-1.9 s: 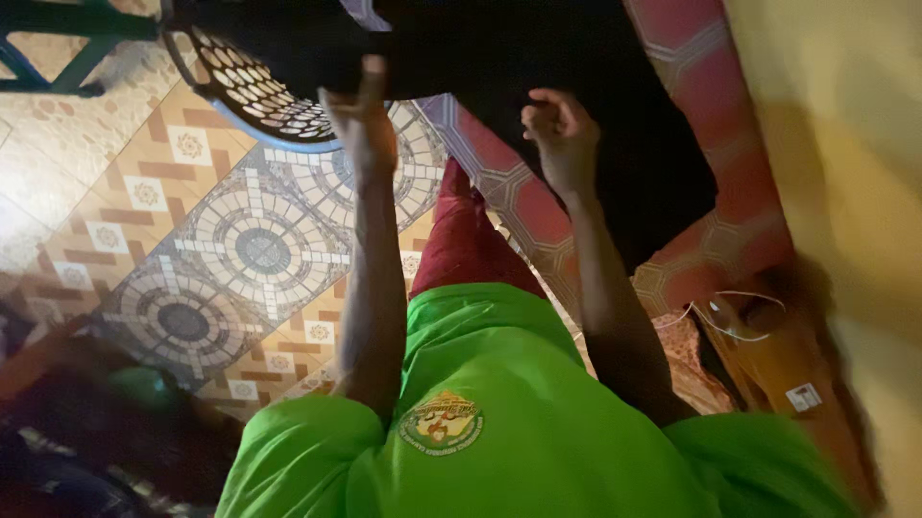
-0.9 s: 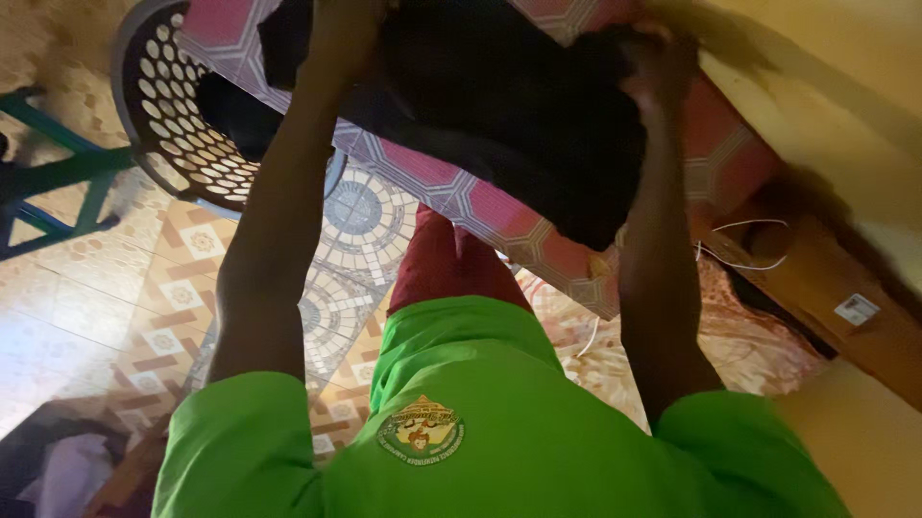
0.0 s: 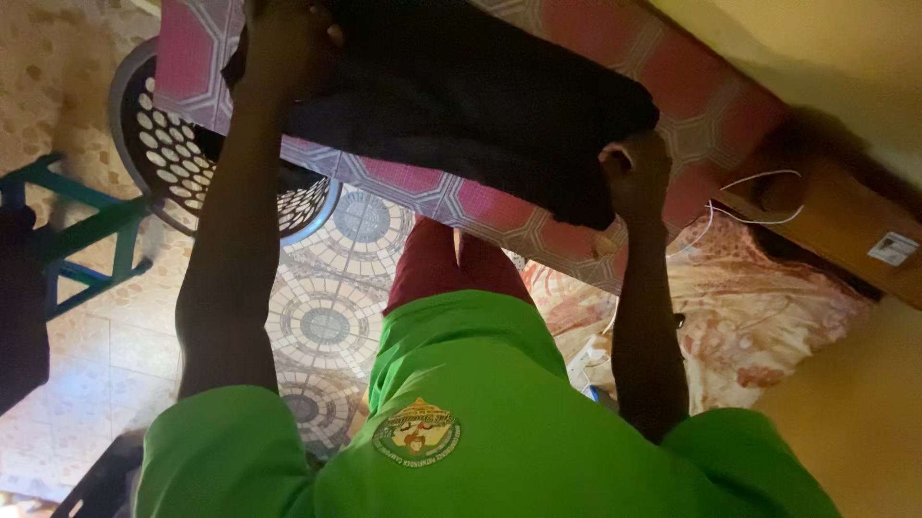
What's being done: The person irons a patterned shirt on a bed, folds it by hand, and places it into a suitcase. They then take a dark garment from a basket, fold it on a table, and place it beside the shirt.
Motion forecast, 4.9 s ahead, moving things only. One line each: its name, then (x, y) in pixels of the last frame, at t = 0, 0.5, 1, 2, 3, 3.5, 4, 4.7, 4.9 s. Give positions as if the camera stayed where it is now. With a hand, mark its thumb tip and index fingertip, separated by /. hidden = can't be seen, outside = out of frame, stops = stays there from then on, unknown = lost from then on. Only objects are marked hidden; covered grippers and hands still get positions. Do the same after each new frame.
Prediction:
black garment: (454, 101) (452, 97) (456, 100) (467, 101) (446, 99) (445, 93) (451, 98) (509, 130) (527, 132)
left hand: (327, 28)/(324, 29) (341, 20)/(330, 9) (398, 41)/(383, 9) (425, 141)/(427, 143) unknown
right hand: (600, 152)/(609, 140) (596, 155)/(604, 146) (641, 129)/(659, 123) (653, 169)/(651, 167) (570, 174)/(585, 158) (608, 129)/(620, 107) (616, 135)/(653, 106) (634, 133)/(641, 98) (653, 118)/(673, 93)

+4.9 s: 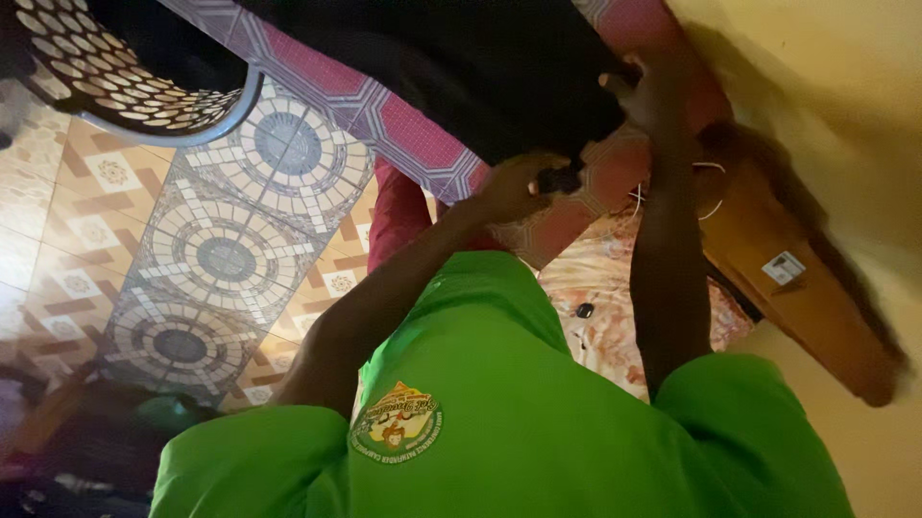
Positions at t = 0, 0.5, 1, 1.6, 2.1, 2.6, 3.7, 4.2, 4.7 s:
black garment: (468, 60) (470, 66) (474, 61) outside outside outside outside outside outside
left hand: (551, 199)/(560, 160) (521, 150)/(505, 148) (555, 159)/(552, 152) (398, 70)/(414, 50) outside outside outside (245, 0)/(249, 19) outside
right hand: (601, 80)/(625, 59) (573, 87)/(603, 39) (597, 102)/(624, 66) outside outside outside outside outside outside

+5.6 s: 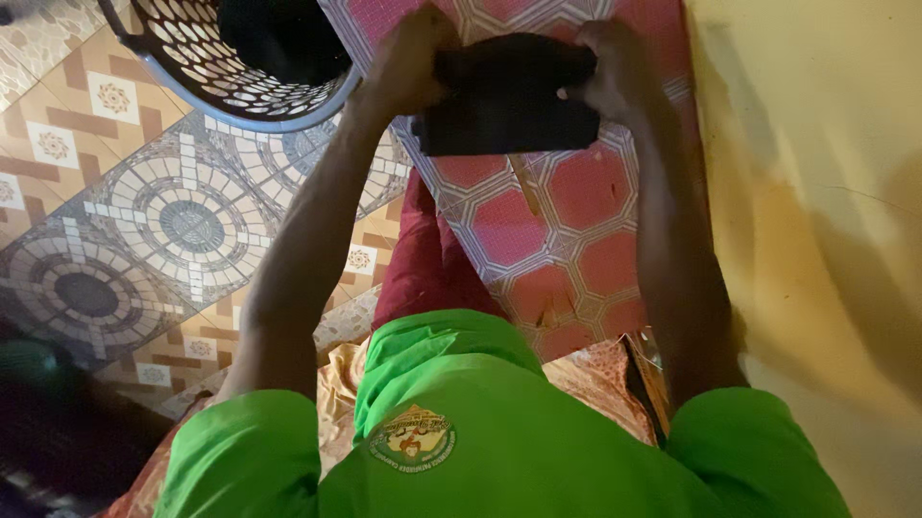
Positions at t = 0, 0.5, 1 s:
black garment: (509, 95) (504, 111) (509, 124)
left hand: (454, 81)/(452, 39) (427, 165)/(440, 154) (470, 115)/(423, 96)
right hand: (561, 98)/(574, 38) (562, 158)/(556, 141) (547, 123)/(577, 109)

